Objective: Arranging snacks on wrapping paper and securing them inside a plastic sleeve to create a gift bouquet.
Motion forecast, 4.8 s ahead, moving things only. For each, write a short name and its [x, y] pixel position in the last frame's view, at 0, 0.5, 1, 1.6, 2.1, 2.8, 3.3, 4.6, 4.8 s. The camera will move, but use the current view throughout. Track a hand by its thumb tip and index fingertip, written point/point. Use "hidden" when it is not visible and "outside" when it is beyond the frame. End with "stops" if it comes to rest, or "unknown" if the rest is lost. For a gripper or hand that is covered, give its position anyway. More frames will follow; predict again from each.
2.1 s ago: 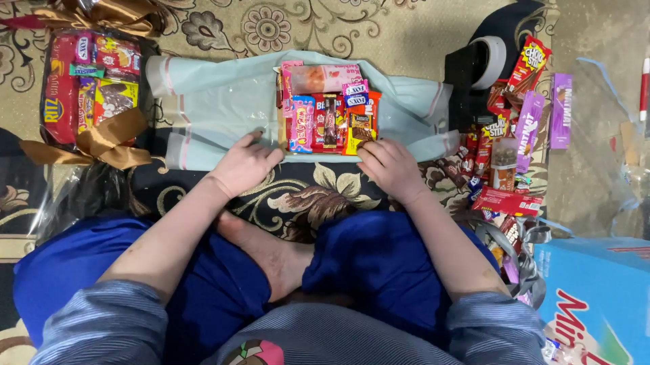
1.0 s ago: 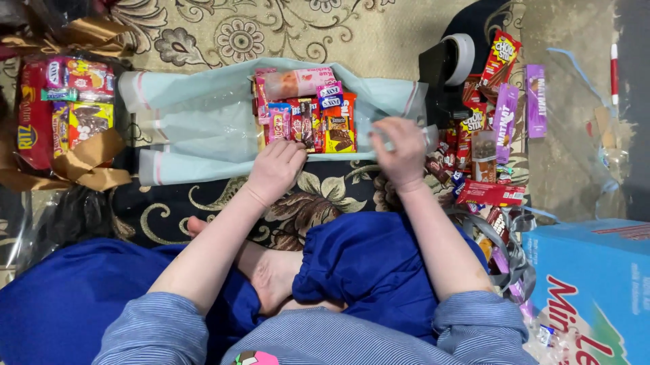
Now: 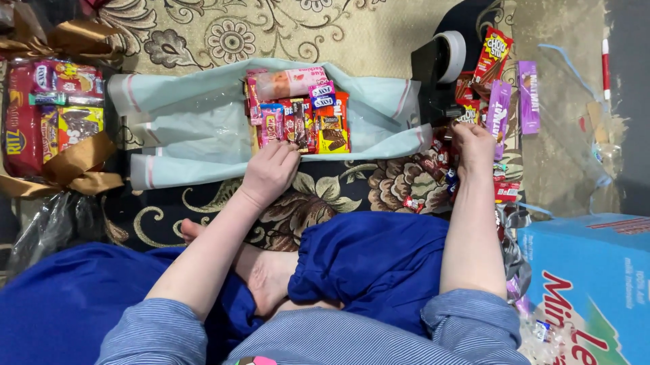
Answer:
snack bundle in light blue wrapping paper: [296, 112] [296, 111] [294, 111] [295, 112] [296, 110] [295, 113] [276, 96] [303, 114] [304, 115]
left hand: [301, 154]/[297, 153] [301, 153]/[297, 151] [301, 153]/[297, 151] [302, 154]/[298, 152] [302, 153]/[298, 152] [305, 153]/[303, 153] [243, 113]/[244, 106] [307, 160]/[271, 128] [315, 161]/[294, 127]
right hand: [456, 126]/[459, 126] [456, 131]/[460, 129] [342, 161]/[341, 158] [335, 156]/[342, 147] [333, 152]/[329, 142] [349, 128]/[345, 111] [337, 116]/[336, 97] [351, 108]/[354, 80] [365, 133]/[367, 130]

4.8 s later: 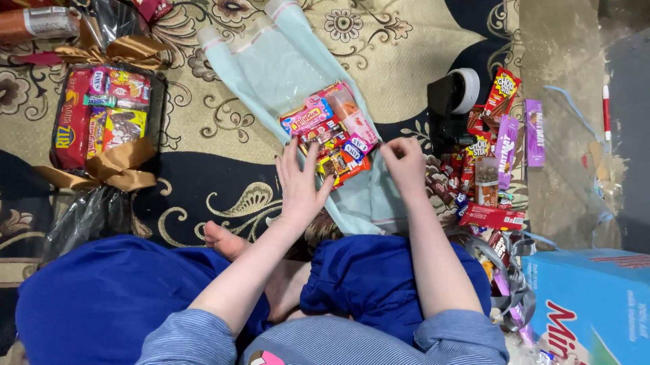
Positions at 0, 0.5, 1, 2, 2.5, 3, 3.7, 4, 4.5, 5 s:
snack bundle in light blue wrapping paper: [326, 132] [327, 127] [323, 131] [321, 130] [323, 130] [322, 131] [320, 133] [306, 148] stops
left hand: [333, 175]/[317, 142] [342, 174]/[339, 145] [336, 165]/[333, 138] [329, 162]/[321, 128] [315, 165]/[283, 153] [308, 145]/[279, 101] [324, 139]/[289, 90] [264, 118]/[267, 113] [258, 137]/[262, 160] [264, 152]/[265, 158]
right hand: [382, 152]/[384, 150] [356, 160]/[353, 157] [354, 145]/[350, 134] [348, 144]/[340, 133] [373, 137]/[372, 125] [342, 168]/[335, 165] [346, 154]/[360, 141] [357, 148]/[356, 145] [359, 148]/[351, 137] [359, 146]/[355, 130]

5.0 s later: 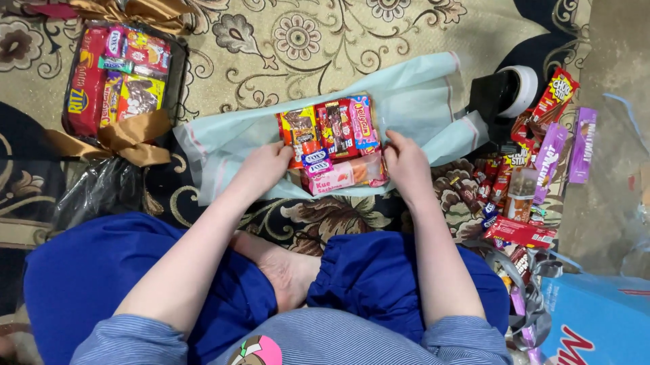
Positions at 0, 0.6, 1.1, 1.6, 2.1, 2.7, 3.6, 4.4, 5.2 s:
snack bundle in light blue wrapping paper: [332, 143] [329, 135] [333, 144] [361, 121] [365, 120] [363, 121] [364, 130] [357, 142] [359, 145]
left hand: [291, 146]/[290, 151] [302, 193]/[294, 159] [254, 127]/[259, 106] [294, 153]/[294, 139] [296, 164]/[317, 161] [297, 179]/[323, 166] [321, 180]/[328, 169] [319, 183]/[337, 200] [331, 196]/[330, 203]
right hand: [390, 151]/[388, 132] [342, 171]/[345, 154] [330, 215]/[327, 201] [364, 186]/[375, 167] [361, 192]/[355, 175] [354, 191]/[345, 180] [331, 216]/[349, 182] [329, 222]/[335, 209] [360, 206]/[355, 194]

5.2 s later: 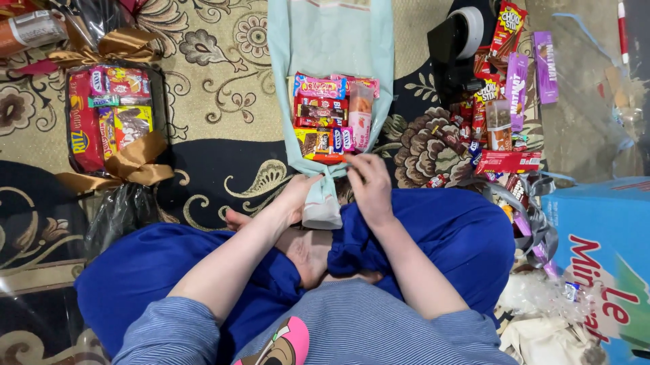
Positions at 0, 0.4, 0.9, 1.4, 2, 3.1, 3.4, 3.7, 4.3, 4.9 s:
right hand: [349, 171]/[341, 159] [353, 183]/[348, 173] [369, 157]/[376, 141] [345, 92]/[341, 85] [351, 75]/[344, 67] [361, 83]/[352, 74] [491, 143]/[482, 137] [514, 199]/[509, 191] [489, 152]/[483, 147] [468, 111]/[470, 109]

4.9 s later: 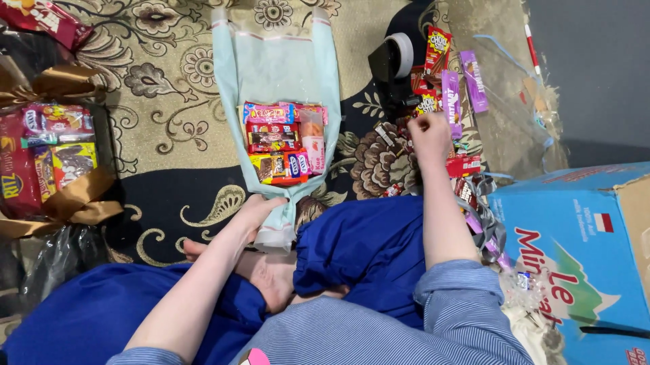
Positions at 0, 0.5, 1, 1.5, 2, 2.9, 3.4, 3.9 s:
left hand: [289, 201]/[283, 205] [288, 202]/[283, 204] [288, 202]/[283, 204] [287, 201]/[281, 203] [287, 202]/[281, 205] [279, 205]/[259, 209] [278, 203]/[265, 211] [277, 204]/[266, 208]
right hand: [414, 125]/[415, 123] [415, 96]/[416, 91] [420, 115]/[422, 118] [409, 123]/[409, 124] [417, 131]/[417, 129] [285, 204]/[282, 200] [276, 204]/[283, 200] [278, 202]/[282, 199]

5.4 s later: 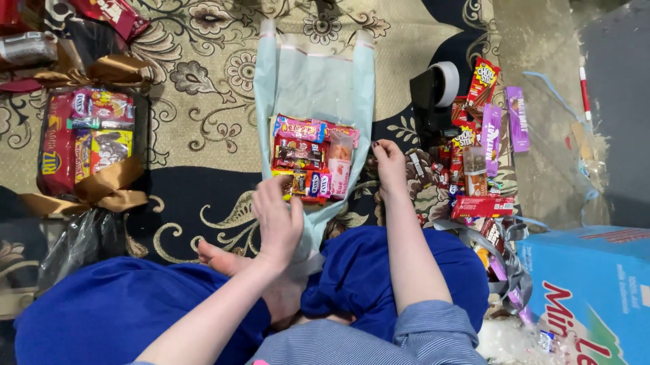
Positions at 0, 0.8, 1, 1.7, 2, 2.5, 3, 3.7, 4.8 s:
left hand: [290, 198]/[291, 177] [345, 165]/[341, 147] [342, 160]/[340, 149] [338, 159]/[338, 148] [344, 162]/[338, 148] [339, 166]/[336, 147] [337, 167]/[336, 147] [340, 166]/[336, 147] [358, 153]/[357, 155]
right hand: [376, 143]/[375, 143] [360, 140]/[360, 140] [369, 147]/[368, 143] [341, 170]/[347, 165] [351, 170]/[344, 163] [348, 143]/[351, 143] [394, 140]/[397, 137] [360, 154]/[360, 148] [363, 143]/[362, 144]

